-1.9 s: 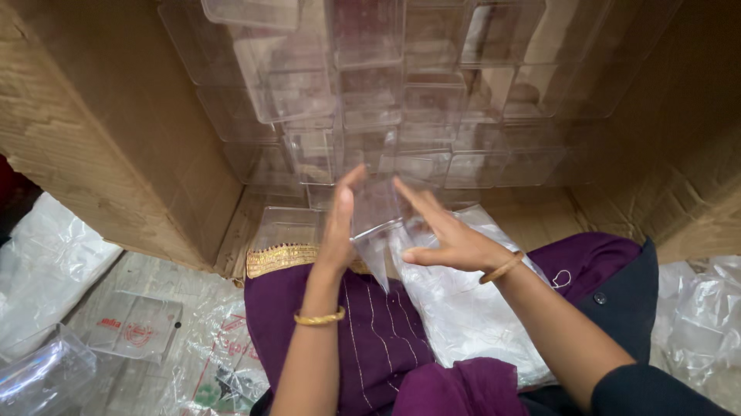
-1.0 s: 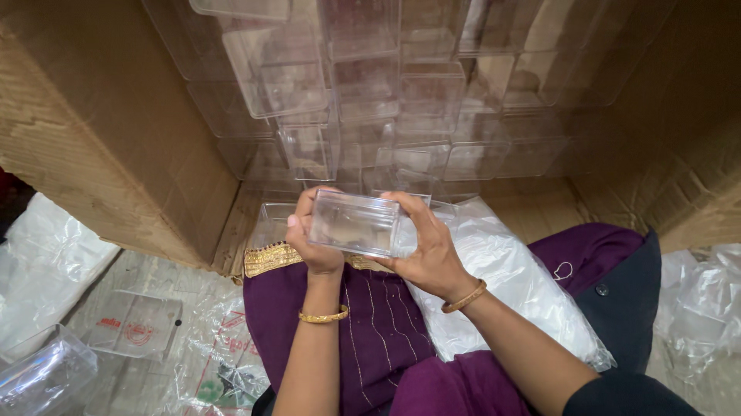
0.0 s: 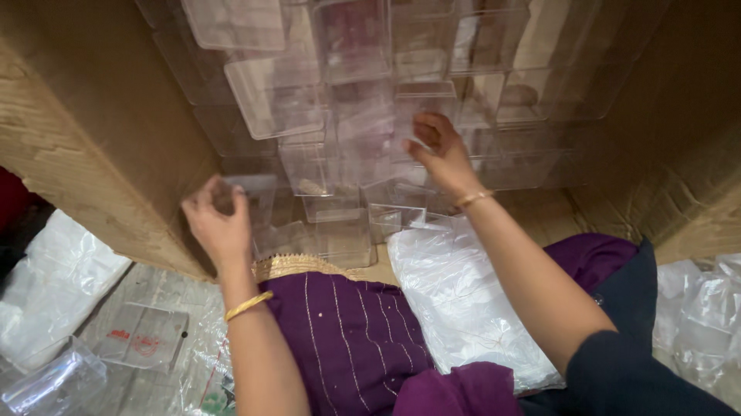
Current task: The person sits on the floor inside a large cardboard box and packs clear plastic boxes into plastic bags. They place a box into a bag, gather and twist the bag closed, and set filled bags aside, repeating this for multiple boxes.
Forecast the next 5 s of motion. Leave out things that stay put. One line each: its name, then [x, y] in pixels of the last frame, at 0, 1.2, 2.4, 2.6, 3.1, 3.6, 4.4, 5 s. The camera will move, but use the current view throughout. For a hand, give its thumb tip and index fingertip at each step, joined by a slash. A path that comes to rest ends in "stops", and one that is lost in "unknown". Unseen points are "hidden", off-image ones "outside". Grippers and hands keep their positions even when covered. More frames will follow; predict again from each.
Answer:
small clear plastic box: [247, 208] [371, 216] [367, 243] [372, 248] [376, 253] [371, 249] [383, 121] [376, 146]
clear plastic lid: hidden [454, 194] [385, 246] [389, 247] [383, 250] [372, 234] [386, 113] [376, 141]
left hand: [239, 189]/[214, 177] [342, 207]/[363, 208] [355, 220]/[382, 212] [360, 221]/[385, 214] [355, 219]/[394, 226] [297, 222]/[356, 225] [331, 200]/[345, 200] [354, 203]/[368, 205]
right hand: [401, 144]/[418, 116] [488, 181]/[487, 172] [403, 291]/[390, 202] [404, 290]/[394, 201] [390, 279]/[383, 201] [409, 231]/[384, 210] [395, 133]/[427, 82] [428, 199]/[435, 176]

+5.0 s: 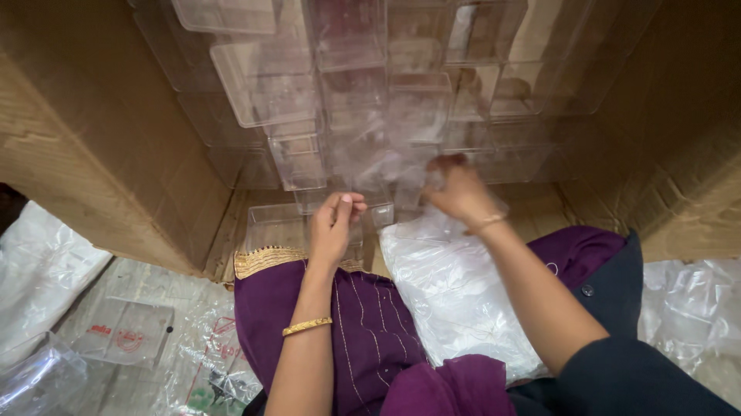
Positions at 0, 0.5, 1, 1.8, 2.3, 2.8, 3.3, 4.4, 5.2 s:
small clear plastic box: [417, 185] [375, 215] [346, 214] [363, 233] [362, 227] [364, 236] [407, 247] [484, 202] [359, 156]
clear plastic lid: hidden hidden [425, 211] [400, 224] [382, 224] [381, 233] [410, 238] [472, 189] [359, 152]
left hand: [347, 195]/[361, 198] [332, 211]/[341, 173] [293, 202]/[327, 176] [342, 201]/[376, 202] [345, 197]/[376, 198] [352, 204]/[383, 207] [390, 210]/[406, 195] [431, 203]/[438, 184] [293, 176]/[268, 160]
right hand: [422, 192]/[429, 170] [410, 200]/[389, 199] [414, 238]/[420, 227] [401, 263]/[400, 202] [389, 271]/[386, 177] [389, 284]/[386, 189] [416, 225]/[397, 208] [521, 232]/[501, 179] [334, 189]/[350, 163]

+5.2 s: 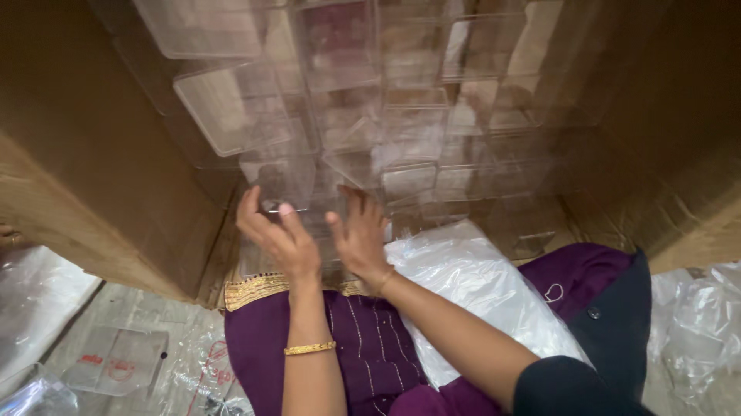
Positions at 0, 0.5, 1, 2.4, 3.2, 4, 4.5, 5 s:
small clear plastic box: hidden hidden [413, 202] [430, 225] [440, 248] [451, 247] [448, 255] [453, 257]
clear plastic lid: hidden hidden [549, 186] [522, 208] [493, 236] [544, 228] [503, 261] [489, 261]
left hand: [284, 207]/[257, 190] [285, 203]/[249, 189] [444, 239]/[444, 227] [392, 202]/[427, 199] [396, 216]/[451, 193] [424, 206]/[452, 200] [439, 212]/[462, 209] [442, 216]/[463, 216]
right hand: [328, 217]/[344, 187] [386, 149]/[386, 132] [578, 183]/[575, 178] [554, 194]/[543, 161] [514, 247]/[494, 194] [513, 291]/[558, 162] [496, 320]/[511, 196] [485, 323]/[489, 207]

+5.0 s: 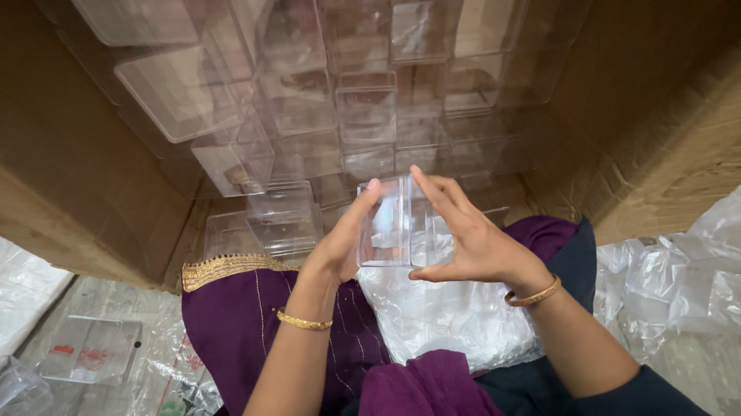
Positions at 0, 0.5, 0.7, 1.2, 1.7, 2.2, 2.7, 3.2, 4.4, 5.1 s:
small clear plastic box: [384, 222] [401, 240] [406, 236] [407, 221] [376, 179] [327, 158] [331, 169] stops
clear plastic lid: [411, 221] [417, 235] [414, 220] [408, 201] [376, 165] [327, 149] [331, 159] stops
left hand: [373, 184]/[403, 187] [369, 190]/[387, 162] [397, 214]/[408, 202] [346, 209]/[374, 188] [314, 195]/[316, 162] [299, 178]/[268, 152] [311, 181]/[276, 152] [409, 250]/[400, 224] [412, 258]/[412, 250] [370, 206]/[376, 218]
right hand: [414, 281]/[412, 171] [428, 271]/[407, 209] [434, 234]/[404, 202] [436, 242]/[442, 192] [376, 203]/[408, 145] [331, 171]/[353, 121] [414, 225]/[425, 198] [458, 215]/[488, 193] [394, 220]/[388, 217] [394, 236]/[403, 232]

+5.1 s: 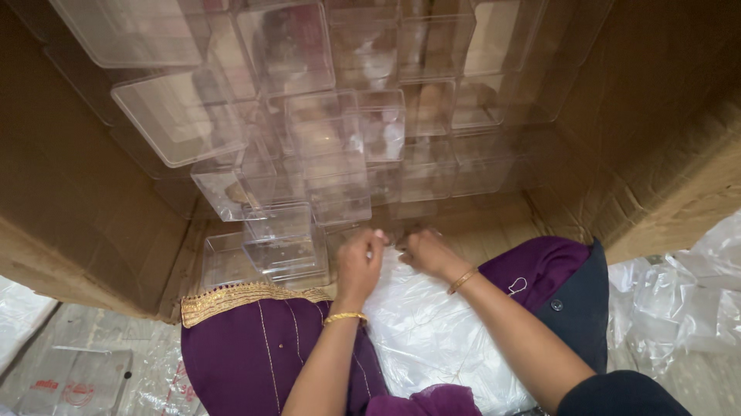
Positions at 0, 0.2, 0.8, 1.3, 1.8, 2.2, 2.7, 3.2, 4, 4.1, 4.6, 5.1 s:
thin translucent plastic bag: [428, 310] [425, 310] [441, 140] [419, 195] [346, 295] [351, 256] [356, 248] [357, 241] [354, 228] [347, 212] [353, 197] [380, 221]
left hand: [380, 233]/[385, 244] [377, 230]/[382, 236] [406, 277]/[392, 240] [381, 231]/[381, 211] [310, 199]/[304, 197] [325, 172]/[330, 163] [317, 167]/[318, 158] [318, 156]/[323, 153] [292, 149]/[289, 164] [282, 136]/[274, 139] [295, 124]/[298, 102] [318, 155]/[326, 142]
right hand: [402, 259]/[410, 255] [396, 251]/[396, 245] [510, 115]/[513, 116] [452, 128]/[450, 111] [343, 197]/[340, 195] [364, 195]/[364, 184] [377, 171]/[376, 161] [358, 174]/[349, 154] [428, 123]/[420, 134] [400, 111]/[397, 104] [389, 107]/[381, 95] [391, 153]/[343, 174]

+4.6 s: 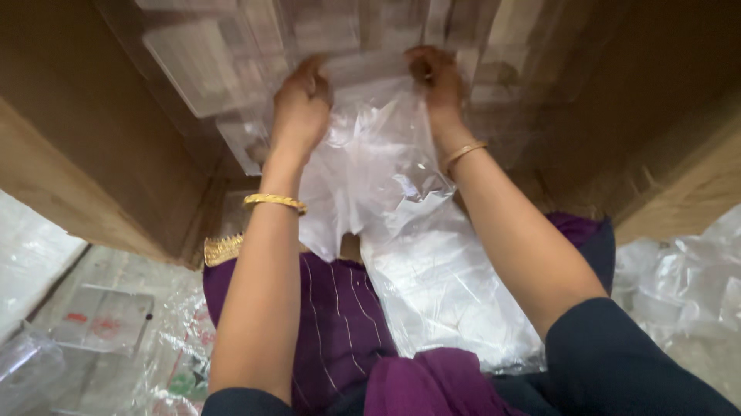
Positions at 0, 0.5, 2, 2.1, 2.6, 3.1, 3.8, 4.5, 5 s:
thin translucent plastic bag: [370, 156] [399, 168] [364, 217] [363, 226] [270, 195] [255, 178] [193, 33] [330, 211] [370, 216]
large clear plastic box: hidden hidden hidden hidden hidden hidden outside [330, 173] [362, 175]
left hand: [321, 77]/[325, 56] [346, 96]/[355, 85] [333, 153]/[327, 160] [321, 157]/[336, 170] [214, 129]/[216, 112] [149, 87]/[173, 107] outside [227, 118]/[230, 96] [301, 127]/[302, 125]
right hand: [412, 70]/[405, 57] [414, 100]/[367, 121] [364, 156]/[357, 147] [365, 149]/[356, 145] [274, 108]/[267, 86] [265, 76]/[264, 94] outside [365, 120]/[309, 117] [380, 158]/[365, 161]

